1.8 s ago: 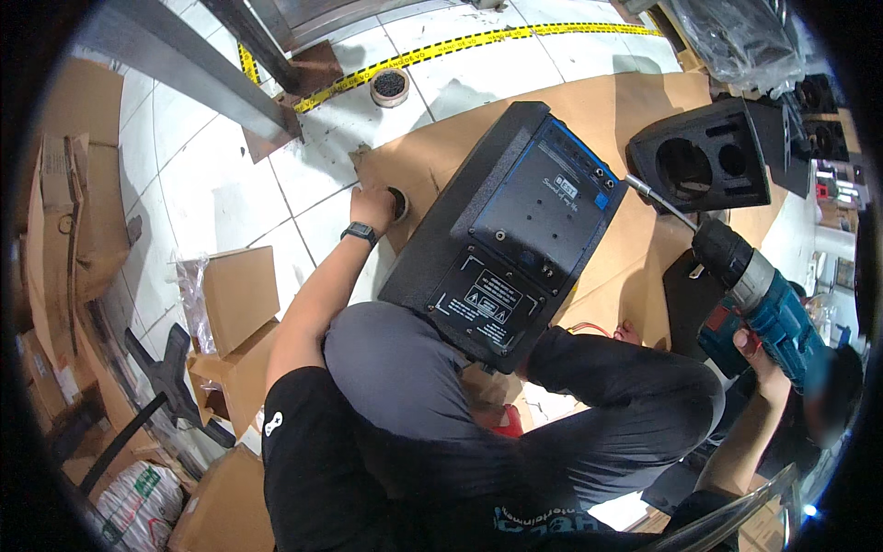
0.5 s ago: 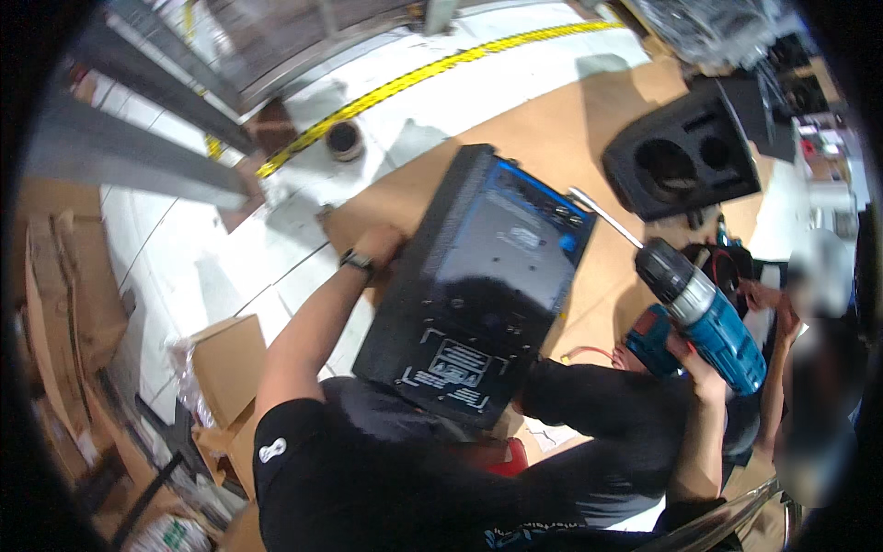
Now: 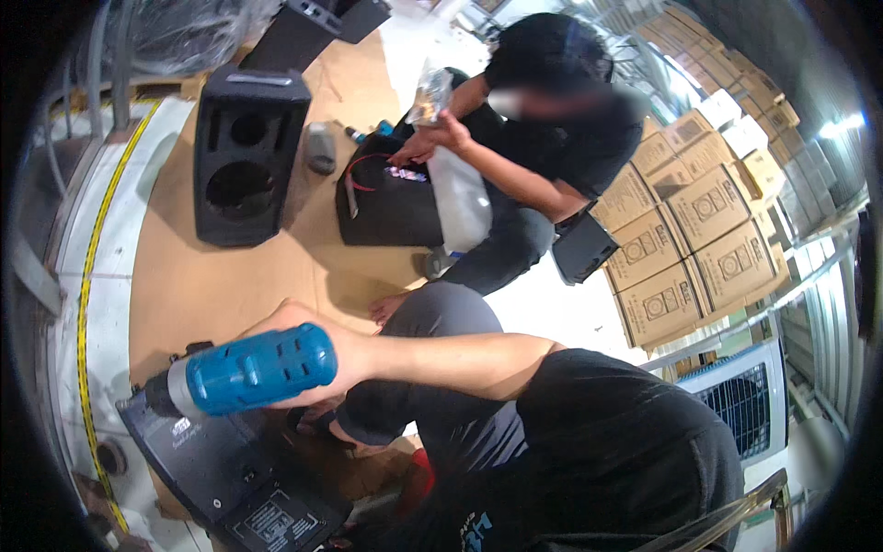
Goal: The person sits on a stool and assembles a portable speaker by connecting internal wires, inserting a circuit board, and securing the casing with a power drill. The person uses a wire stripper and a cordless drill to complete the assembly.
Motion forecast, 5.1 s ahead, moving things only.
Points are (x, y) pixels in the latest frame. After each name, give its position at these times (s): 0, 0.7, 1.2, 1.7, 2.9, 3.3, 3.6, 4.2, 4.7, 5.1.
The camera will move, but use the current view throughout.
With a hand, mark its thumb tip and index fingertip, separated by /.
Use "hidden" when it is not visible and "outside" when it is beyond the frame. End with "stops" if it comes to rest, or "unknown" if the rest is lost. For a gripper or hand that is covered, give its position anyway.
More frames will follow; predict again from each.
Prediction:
teal cordless drill: (241, 374) (235, 377) (448, 494) (582, 445) (604, 403) (611, 407) (624, 410) (560, 382) (509, 382) (486, 375)
teal drill battery pack: hidden hidden hidden hidden (589, 455) (571, 455) (558, 456) (533, 455) (493, 450) (470, 442)
left hand: (186, 460)/(183, 457) (138, 507)/(134, 505) outside unknown
right hand: (271, 407)/(244, 370) (258, 416)/(237, 373) (473, 510)/(446, 495) (583, 474)/(580, 453) (592, 448)/(585, 428) (601, 436)/(601, 423) (610, 441)/(613, 432) (548, 437)/(521, 412) (501, 434)/(476, 412) (478, 427)/(451, 402)

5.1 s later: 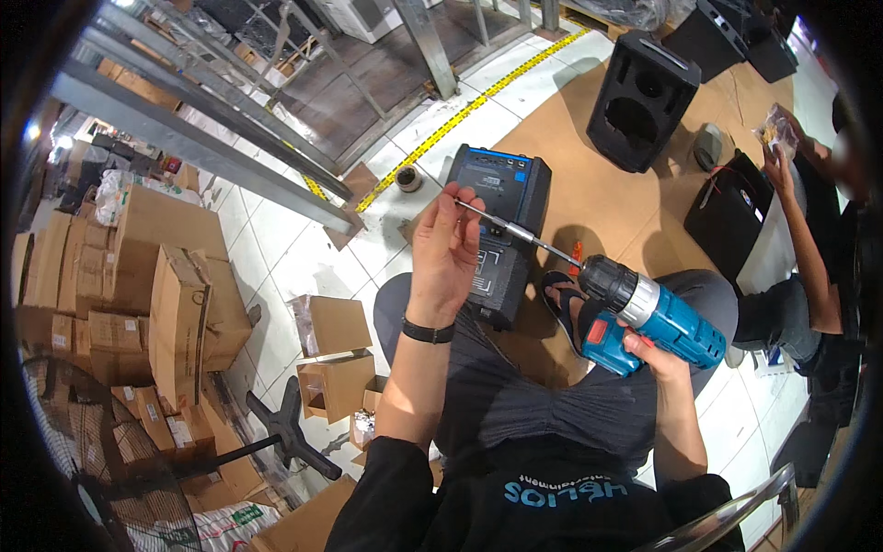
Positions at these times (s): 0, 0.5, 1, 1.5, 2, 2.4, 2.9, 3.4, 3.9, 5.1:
teal cordless drill: (666, 317) (676, 234) (636, 183) (628, 196) (631, 197) (633, 204) (635, 172) (582, 143) (567, 137) (512, 133)
teal drill battery pack: (610, 345) (627, 292) (640, 240) (621, 249) (618, 251) (625, 247) (672, 241) (664, 223) (656, 214) (640, 180)
small dark screw: (465, 204) (503, 192) (473, 175) (463, 174) (462, 174) (468, 174) (515, 193) (521, 207) (520, 211) hidden
left hand: (436, 200)/(452, 185) (489, 189)/(494, 186) (459, 177)/(463, 175) (443, 175)/(451, 168) (442, 174)/(449, 166) (451, 175)/(456, 170) (508, 195)/(509, 191) (515, 216)/(521, 207) (516, 216)/(520, 207) (523, 213)/(517, 209)
right hand: (625, 340)/(633, 310) (672, 263)/(673, 219) (628, 219)/(622, 203) (615, 229)/(607, 208) (617, 233)/(605, 208) (626, 234)/(620, 215) (643, 210)/(634, 194) (596, 185)/(589, 164) (585, 179)/(579, 161) (543, 178)/(544, 169)

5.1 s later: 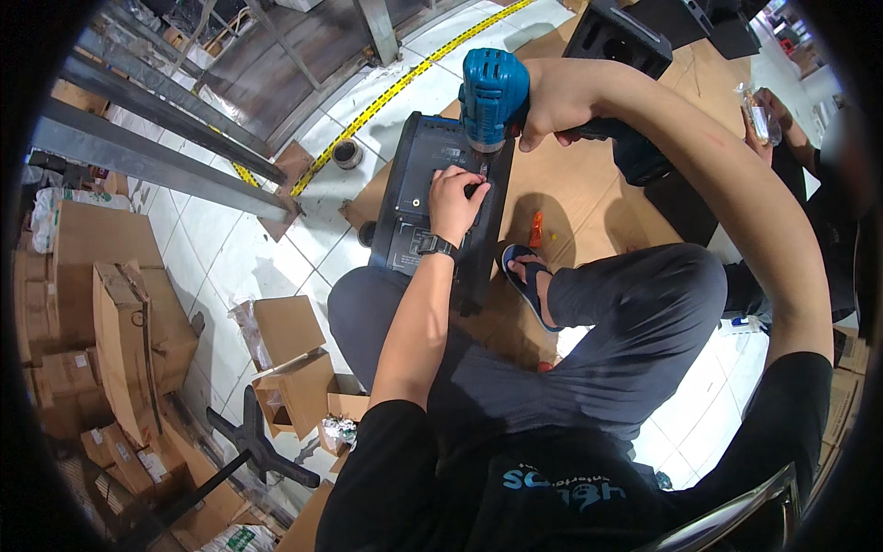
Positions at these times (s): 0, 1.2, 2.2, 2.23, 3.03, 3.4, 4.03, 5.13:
teal cordless drill: (491, 97) (484, 94) (683, 70) (705, 83) (703, 109) (652, 87) (620, 85) (513, 103)
teal drill battery pack: (642, 157) (635, 149) (685, 184) (677, 190) (637, 207) (599, 188) (566, 192) (426, 261)
left hand: (485, 187)/(478, 182) (488, 185)/(478, 182) (483, 192)/(477, 188) (482, 193)/(476, 188) (356, 145)/(354, 144) (358, 272)/(351, 268) (358, 209)/(355, 202) (336, 227)/(368, 234)
right hand: (528, 150)/(528, 140) (514, 147)/(517, 135) (654, 108)/(648, 88) (670, 105)/(666, 91) (680, 126)/(670, 112) (628, 114)/(621, 102) (591, 124)/(584, 109) (476, 121)/(463, 112)

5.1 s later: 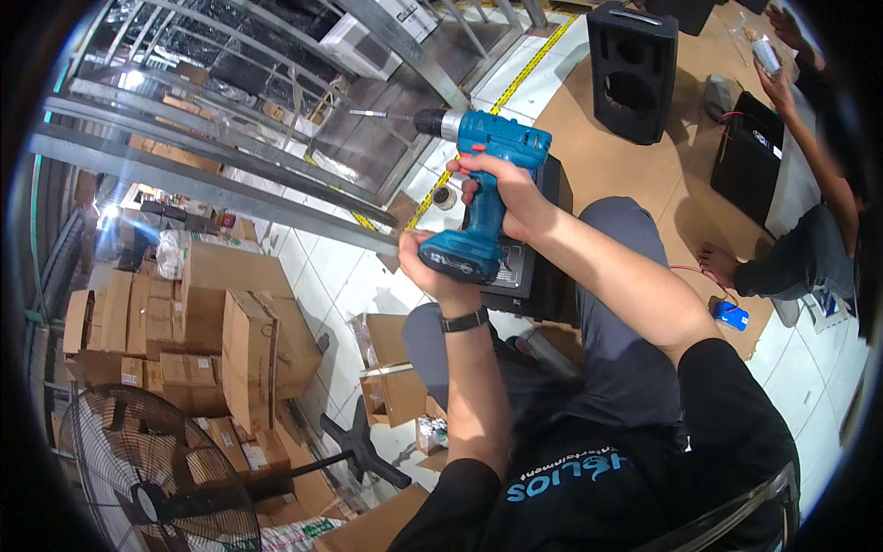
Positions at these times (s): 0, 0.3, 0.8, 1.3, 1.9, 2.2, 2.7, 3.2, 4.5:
teal cordless drill: (491, 138) (496, 129) (565, 123) (521, 151) hidden hidden hidden hidden hidden
teal drill battery pack: (458, 257) (341, 279) (402, 282) (419, 304) (194, 336) (247, 195) (264, 137) (305, 18) hidden
left hand: (401, 240)/(421, 243) (301, 278)/(318, 264) (379, 248)/(400, 250) (418, 264)/(434, 284) (222, 262)/(224, 304) (301, 128)/(284, 182) (378, 11)/(337, 115) outside unknown
right hand: (465, 158)/(463, 153) (472, 147)/(470, 148) (554, 147)/(555, 142) (503, 173)/(506, 170) unknown

